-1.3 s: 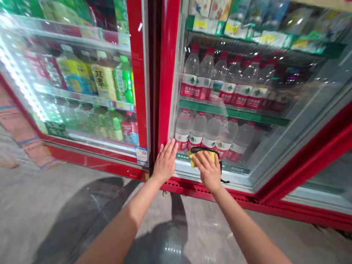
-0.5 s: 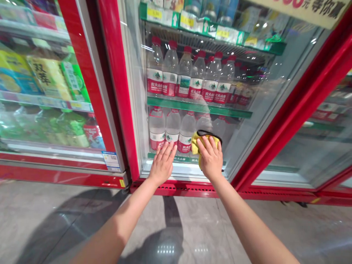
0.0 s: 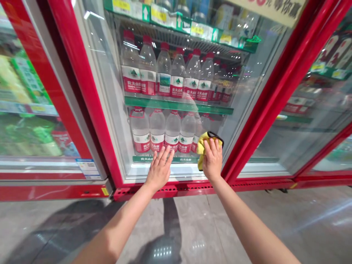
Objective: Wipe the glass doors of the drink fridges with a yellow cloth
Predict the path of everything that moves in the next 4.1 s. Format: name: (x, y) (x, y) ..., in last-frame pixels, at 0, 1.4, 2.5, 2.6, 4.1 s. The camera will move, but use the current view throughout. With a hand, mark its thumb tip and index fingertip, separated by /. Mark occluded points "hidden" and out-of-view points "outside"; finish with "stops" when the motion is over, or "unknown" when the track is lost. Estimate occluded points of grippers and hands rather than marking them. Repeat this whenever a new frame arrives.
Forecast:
yellow cloth with black trim: (209, 147) (225, 146) (243, 133) (240, 137) (209, 143)
left hand: (167, 165)/(173, 151) (185, 163)/(195, 150) (187, 159)/(196, 145) (186, 158)/(195, 145) (171, 159)/(176, 144)
right hand: (204, 154)/(202, 140) (223, 147)/(236, 135) (241, 142)/(239, 126) (239, 146)/(237, 131) (206, 152)/(200, 143)

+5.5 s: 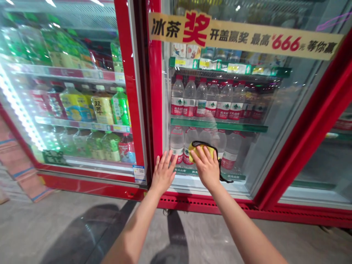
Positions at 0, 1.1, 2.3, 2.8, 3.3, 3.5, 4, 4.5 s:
yellow cloth with black trim: (203, 153) (187, 150) (164, 128) (176, 137) (190, 137) (198, 120) (232, 119) (259, 123)
left hand: (175, 172)/(177, 156) (164, 170)/(164, 154) (157, 164)/(153, 148) (159, 162)/(151, 146) (170, 158)/(164, 142) (179, 150)/(174, 133) (205, 143)/(205, 124) (223, 145)/(227, 126)
right hand: (199, 162)/(192, 152) (182, 157)/(171, 152) (159, 142)/(151, 137) (171, 145)/(161, 135) (186, 144)/(177, 134) (195, 132)/(187, 121) (226, 132)/(221, 120) (251, 135)/(249, 120)

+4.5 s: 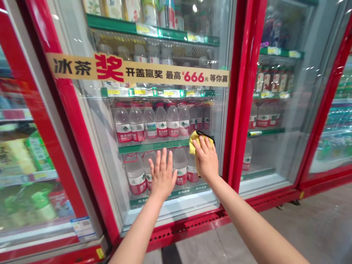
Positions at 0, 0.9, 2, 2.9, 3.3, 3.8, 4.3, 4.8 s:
yellow cloth with black trim: (200, 142) (219, 139) (229, 135) (218, 139) (210, 139) (198, 140) (188, 139) (174, 143)
left hand: (176, 169)/(171, 153) (198, 163)/(198, 145) (202, 160)/(203, 142) (190, 162)/(191, 144) (180, 159)/(179, 140) (167, 159)/(164, 139) (157, 164)/(153, 144) (144, 169)/(138, 149)
right hand: (197, 154)/(192, 141) (218, 151)/(215, 134) (229, 142)/(225, 130) (215, 144)/(219, 129) (207, 145)/(201, 135) (195, 148)/(186, 140) (186, 147)/(177, 140) (173, 152)/(160, 147)

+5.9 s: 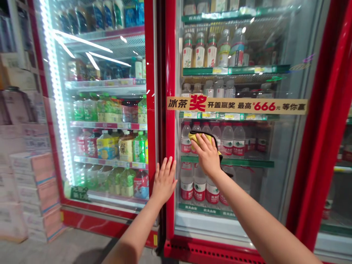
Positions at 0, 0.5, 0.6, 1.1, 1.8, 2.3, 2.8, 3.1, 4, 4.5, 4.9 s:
yellow cloth with black trim: (202, 142) (184, 140) (182, 143) (174, 152) (179, 133) (189, 127) (216, 121) (233, 135) (281, 140) (286, 142) (310, 140)
left hand: (177, 179)/(176, 161) (170, 178)/(169, 159) unknown
right hand: (198, 150)/(191, 142) (179, 150)/(171, 142) (176, 154)/(168, 147) (169, 163)/(163, 158) (178, 143)/(169, 135) (189, 138)/(180, 132) (213, 132)/(206, 123) (229, 142)/(222, 132) (275, 141)/(273, 128) (287, 150)/(278, 134) (307, 146)/(295, 136)

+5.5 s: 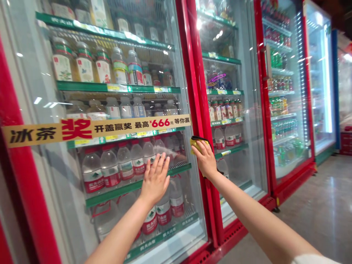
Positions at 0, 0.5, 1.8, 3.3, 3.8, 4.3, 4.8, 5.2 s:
yellow cloth with black trim: (200, 147) (188, 145) (133, 151) (32, 161) (24, 145) (65, 147) (88, 141) (130, 135)
left hand: (170, 175)/(169, 157) (165, 174)/(164, 156) (74, 194)/(72, 167) (7, 221)/(15, 192) (4, 198)/(2, 166) (21, 183)/outside (56, 174)/(43, 143) (83, 167)/(76, 138)
right hand: (198, 153)/(191, 146) (186, 143)/(188, 130) (130, 160)/(119, 149) (20, 182)/outside (15, 161)/outside (58, 162)/(35, 148) (85, 157)/(64, 143) (126, 144)/(116, 129)

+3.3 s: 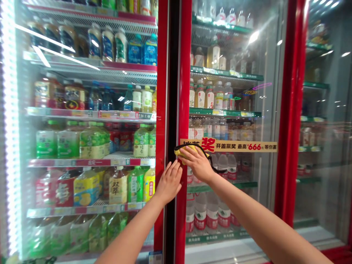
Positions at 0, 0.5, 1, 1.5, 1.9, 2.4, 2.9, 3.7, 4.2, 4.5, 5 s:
yellow cloth with black trim: (190, 153) (191, 144) (206, 148) (213, 146) (237, 146) (241, 146) (254, 145) (271, 147) (285, 137) (281, 144) (281, 139)
left hand: (179, 182)/(183, 168) (183, 171)/(185, 154) (190, 165)/(190, 145) (199, 163)/(199, 144) (209, 162)/(210, 143) (223, 164)/(226, 146) (233, 162)/(236, 145) (249, 162)/(255, 145) (256, 160)/(260, 144) (255, 161)/(259, 145) (252, 159)/(261, 142)
right hand: (187, 163)/(177, 158) (188, 152)/(179, 143) (201, 156)/(193, 146) (210, 156)/(203, 145) (233, 152)/(227, 140) (240, 153)/(234, 141) (252, 151)/(245, 139) (270, 150)/(267, 137) (284, 143)/(277, 135) (278, 151)/(272, 142) (278, 145)/(272, 136)

